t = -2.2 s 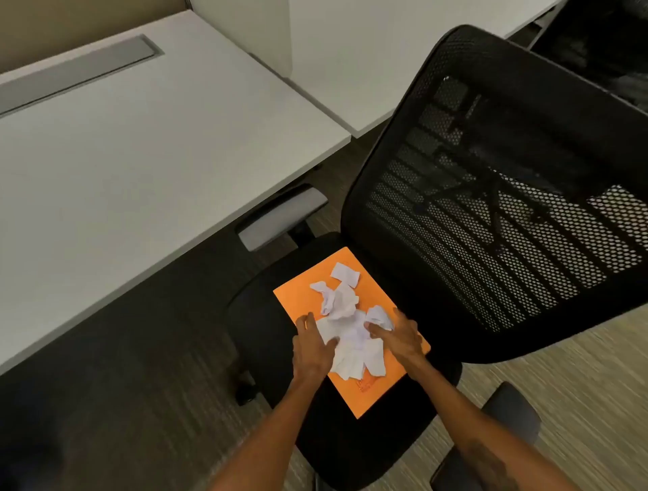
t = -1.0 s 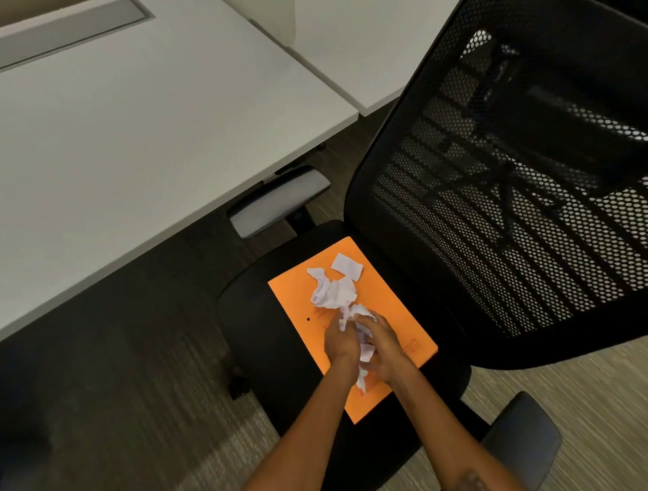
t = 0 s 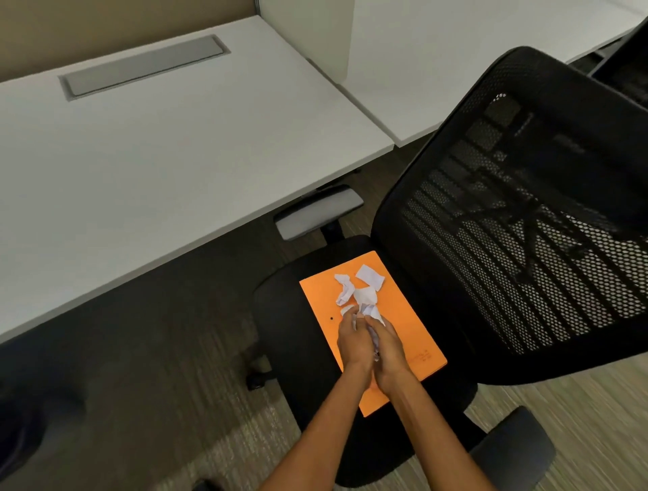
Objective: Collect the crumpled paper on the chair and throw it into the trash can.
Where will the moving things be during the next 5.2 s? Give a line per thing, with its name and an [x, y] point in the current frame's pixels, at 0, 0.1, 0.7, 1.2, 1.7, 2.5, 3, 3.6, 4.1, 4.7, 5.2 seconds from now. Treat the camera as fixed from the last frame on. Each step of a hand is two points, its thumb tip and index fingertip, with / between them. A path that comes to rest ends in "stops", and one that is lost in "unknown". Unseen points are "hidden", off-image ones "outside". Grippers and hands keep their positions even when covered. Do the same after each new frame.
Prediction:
large bunch of crumpled white paper: [370, 329] [365, 325] [338, 318] [254, 320] [105, 366] outside [1, 421] [14, 435] stops
left hand: [357, 316]/[358, 303] [353, 315]/[356, 302] [313, 318]/[320, 308] [190, 339]/[196, 324] outside outside outside outside outside outside outside
right hand: [365, 318]/[364, 317] [360, 317]/[359, 311] [321, 318]/[323, 312] [201, 339]/[207, 326] outside outside outside outside outside outside outside

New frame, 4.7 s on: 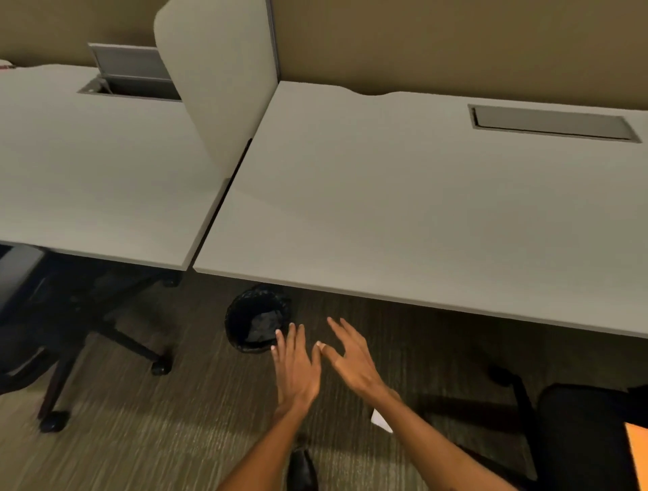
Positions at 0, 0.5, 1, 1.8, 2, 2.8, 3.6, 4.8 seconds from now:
left hand: [315, 341]/[297, 322] [406, 365]/[390, 328] [548, 381]/[515, 338] outside outside outside outside outside
right hand: [319, 342]/[329, 314] [412, 366]/[420, 327] [554, 388]/[569, 347] outside outside outside outside outside

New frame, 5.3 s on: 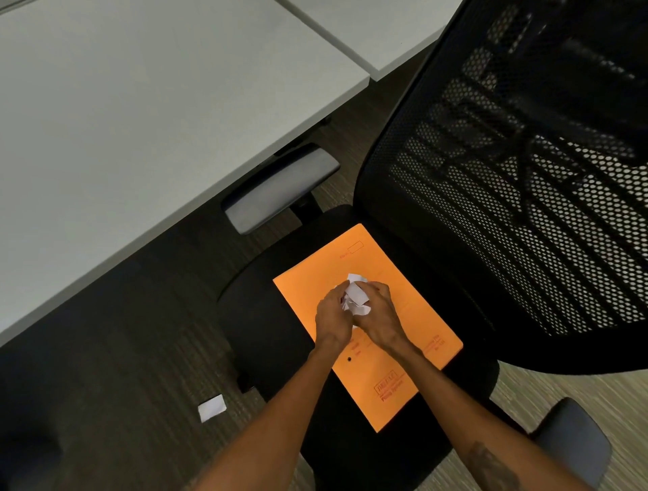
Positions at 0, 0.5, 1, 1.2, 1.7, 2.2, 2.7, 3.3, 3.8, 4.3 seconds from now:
small bunch of crumpled white paper: [355, 296] [353, 300] [293, 315] [235, 338] outside outside outside outside outside outside
left hand: [345, 305]/[346, 282] [346, 305]/[347, 283] [293, 316]/[294, 293] [241, 338]/[243, 310] [32, 436]/[25, 406] outside outside outside outside outside
right hand: [347, 313]/[356, 285] [350, 306]/[355, 282] [296, 315]/[300, 288] [248, 338]/[249, 306] [43, 438]/[35, 400] outside outside outside outside outside

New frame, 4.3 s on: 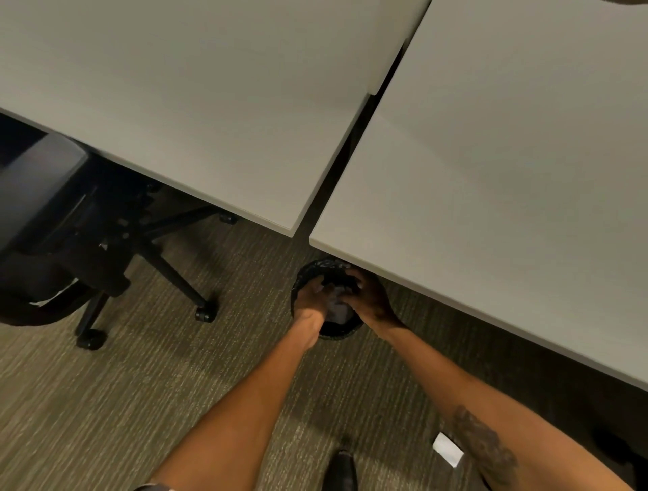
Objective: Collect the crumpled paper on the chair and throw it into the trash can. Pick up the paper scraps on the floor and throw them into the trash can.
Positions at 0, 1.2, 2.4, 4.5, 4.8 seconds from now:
left hand: [329, 285]/[323, 274] [434, 377]/[409, 355] outside [447, 468]/[441, 452] [456, 485]/[450, 464]
right hand: [333, 294]/[346, 270] [449, 397]/[447, 362] outside [465, 469]/[463, 452] [467, 475]/[464, 463]

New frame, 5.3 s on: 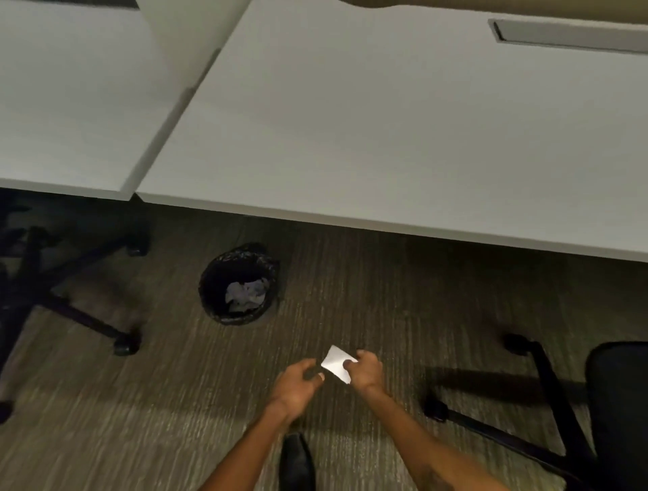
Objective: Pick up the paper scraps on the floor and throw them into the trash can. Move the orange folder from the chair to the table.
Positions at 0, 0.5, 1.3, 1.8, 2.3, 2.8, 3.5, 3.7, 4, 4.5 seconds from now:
flat white paper scrap: [338, 363] [263, 310] [219, 263] hidden hidden hidden hidden hidden hidden hidden
left hand: [322, 375]/[315, 358] [255, 332]/[247, 315] [208, 294]/[203, 282] [206, 291]/[201, 280] [238, 287]/[231, 271] [307, 295]/[283, 261] [521, 304]/[491, 222] [603, 329]/[582, 237] outside outside
right hand: [347, 364]/[348, 360] [275, 310]/[277, 303] [230, 262]/[235, 261] [227, 260]/[238, 264] [251, 282]/[253, 283] [313, 291]/[308, 259] [517, 317]/[519, 246] [603, 340]/[617, 261] outside outside

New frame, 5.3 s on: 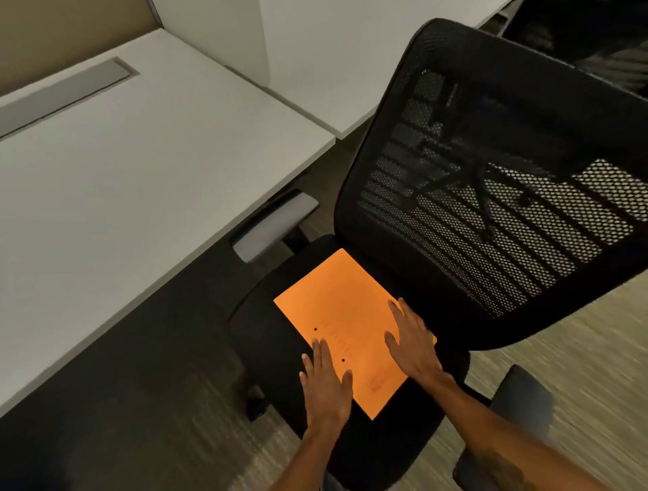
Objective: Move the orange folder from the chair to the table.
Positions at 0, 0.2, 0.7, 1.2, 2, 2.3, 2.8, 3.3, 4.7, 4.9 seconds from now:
orange folder: [355, 328] [355, 328] [354, 330] [353, 344] [316, 380] [279, 375] [172, 354] outside outside outside
left hand: [347, 366]/[319, 336] [353, 367]/[323, 343] [352, 367]/[322, 348] [331, 378]/[313, 365] [260, 430]/[261, 412] [209, 439]/[206, 417] [61, 452]/[50, 430] outside outside outside
right hand: [387, 333]/[393, 300] [397, 331]/[405, 302] [398, 332]/[409, 307] [402, 333]/[410, 326] [372, 380]/[366, 378] [339, 375]/[336, 367] [239, 346]/[243, 335] [40, 365]/[44, 352] outside outside

